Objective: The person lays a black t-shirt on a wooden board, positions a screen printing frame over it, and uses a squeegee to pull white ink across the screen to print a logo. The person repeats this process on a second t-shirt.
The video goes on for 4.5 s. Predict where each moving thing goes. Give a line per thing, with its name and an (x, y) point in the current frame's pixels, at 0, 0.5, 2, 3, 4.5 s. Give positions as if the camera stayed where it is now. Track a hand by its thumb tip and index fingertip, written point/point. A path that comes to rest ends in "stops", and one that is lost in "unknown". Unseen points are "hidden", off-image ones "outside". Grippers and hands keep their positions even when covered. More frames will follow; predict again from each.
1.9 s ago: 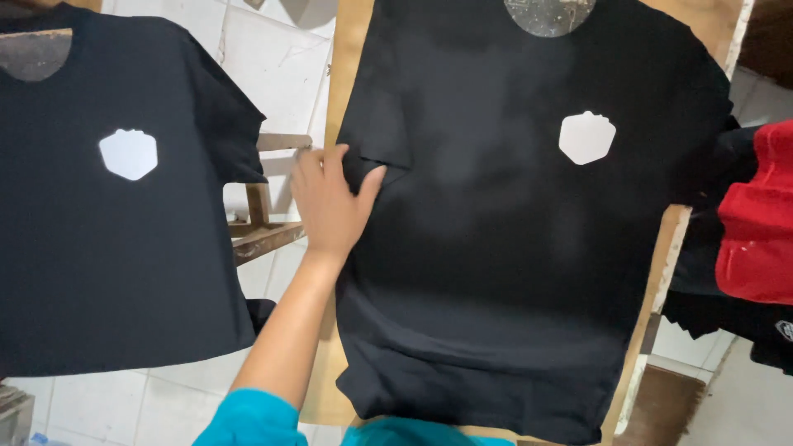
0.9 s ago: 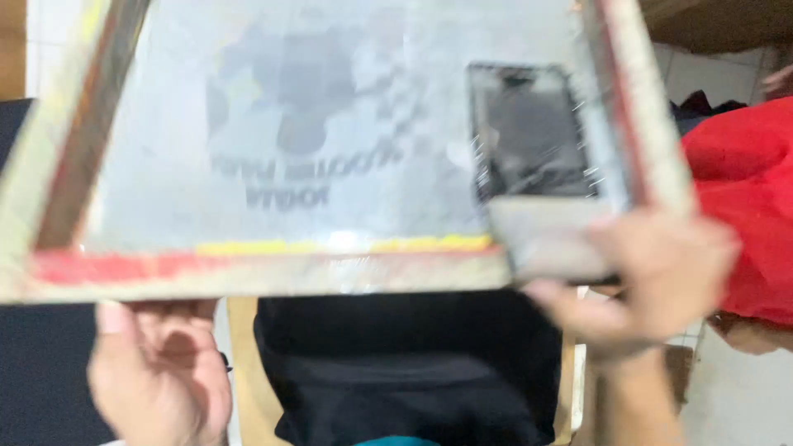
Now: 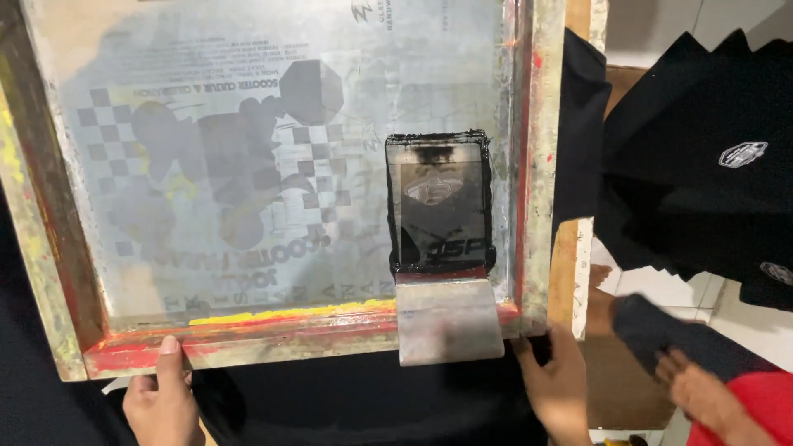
wooden screen printing frame: (297, 124) (298, 131) (295, 141) (300, 141) (296, 147)
left hand: (170, 341)/(184, 385) (169, 342)/(177, 388) (166, 343)/(178, 371) (165, 347)/(179, 380) (169, 340)/(185, 365)
right hand: (519, 335)/(528, 318) (522, 339)/(539, 311) (487, 218)/(474, 192) (491, 228)/(485, 209) (520, 358)/(557, 370)

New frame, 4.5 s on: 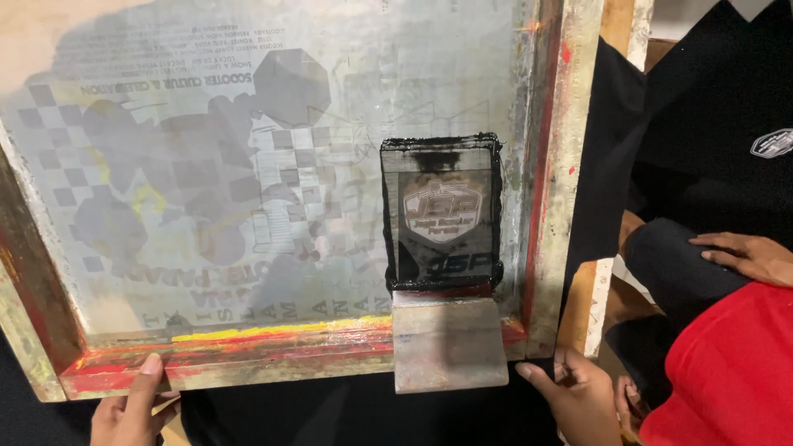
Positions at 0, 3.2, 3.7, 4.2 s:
wooden screen printing frame: (283, 142) (288, 156) (286, 158) (295, 154)
right hand: (524, 369)/(563, 385) (529, 371)/(538, 363) (530, 372)/(543, 374) (531, 368)/(569, 389)

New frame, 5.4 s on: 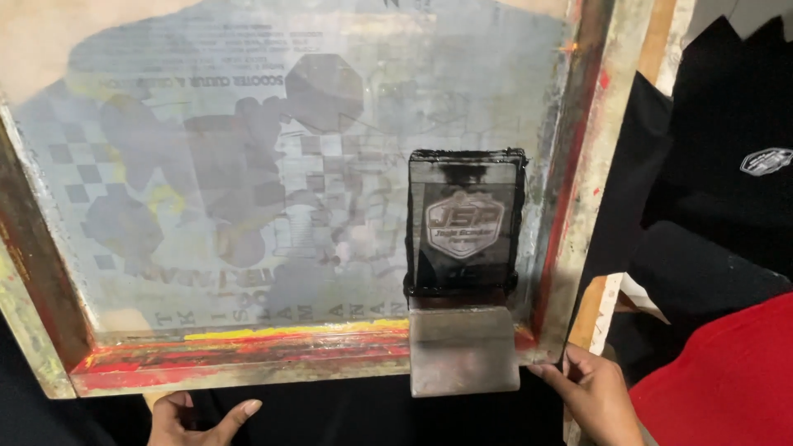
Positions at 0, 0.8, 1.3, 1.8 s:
left hand: (250, 398)/(190, 408) (241, 398)/(184, 413) (145, 443)/(160, 414) (381, 202)/(389, 154)

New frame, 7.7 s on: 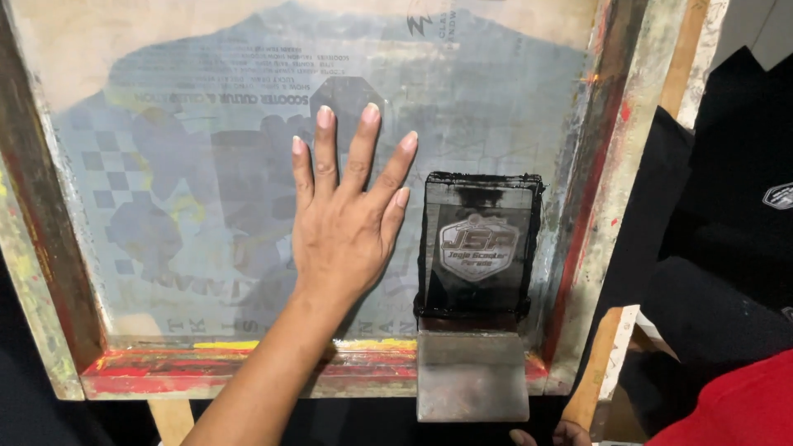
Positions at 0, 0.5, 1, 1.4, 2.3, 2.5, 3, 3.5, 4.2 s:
metal squeegee: (471, 373) (471, 373) (471, 373) (471, 373) (471, 373) (471, 373) (470, 363) (476, 339) (476, 337)

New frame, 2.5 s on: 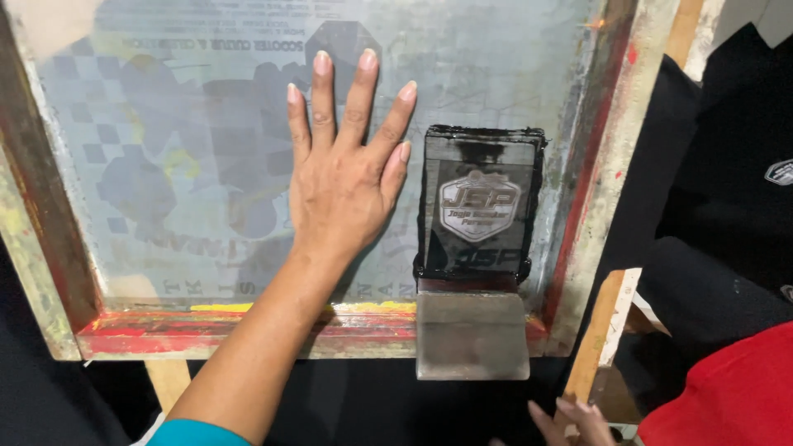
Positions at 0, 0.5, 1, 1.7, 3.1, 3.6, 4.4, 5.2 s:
metal squeegee: (471, 333) (469, 316) (476, 293) (476, 292) (471, 296) (487, 132) (476, 296) (484, 320)
left hand: (407, 142)/(414, 85) (404, 142)/(410, 85) (405, 140)/(413, 84) (405, 143)/(409, 85) (403, 144)/(410, 85) (401, 144)/(408, 88) (402, 146)/(409, 86) (356, 378)/(333, 316)
right hand: (508, 430)/(550, 406) (513, 329)/(477, 297) (519, 308)/(484, 284) (511, 321)/(484, 280) (503, 328)/(480, 282) (499, 148)/(513, 134) (519, 311)/(487, 281) (511, 347)/(496, 322)

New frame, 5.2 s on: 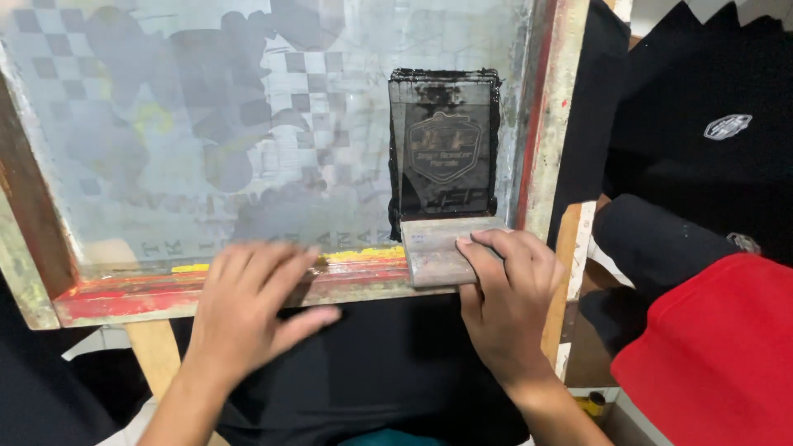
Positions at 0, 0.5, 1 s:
wooden screen printing frame: (285, 74) (260, 42) hidden
metal squeegee: (454, 251) (470, 268) hidden
left hand: (338, 314)/(311, 255) (272, 302)/(275, 275) (15, 374)/outside
right hand: (478, 269)/(463, 246) (450, 320)/(491, 262) (721, 206)/(698, 195)

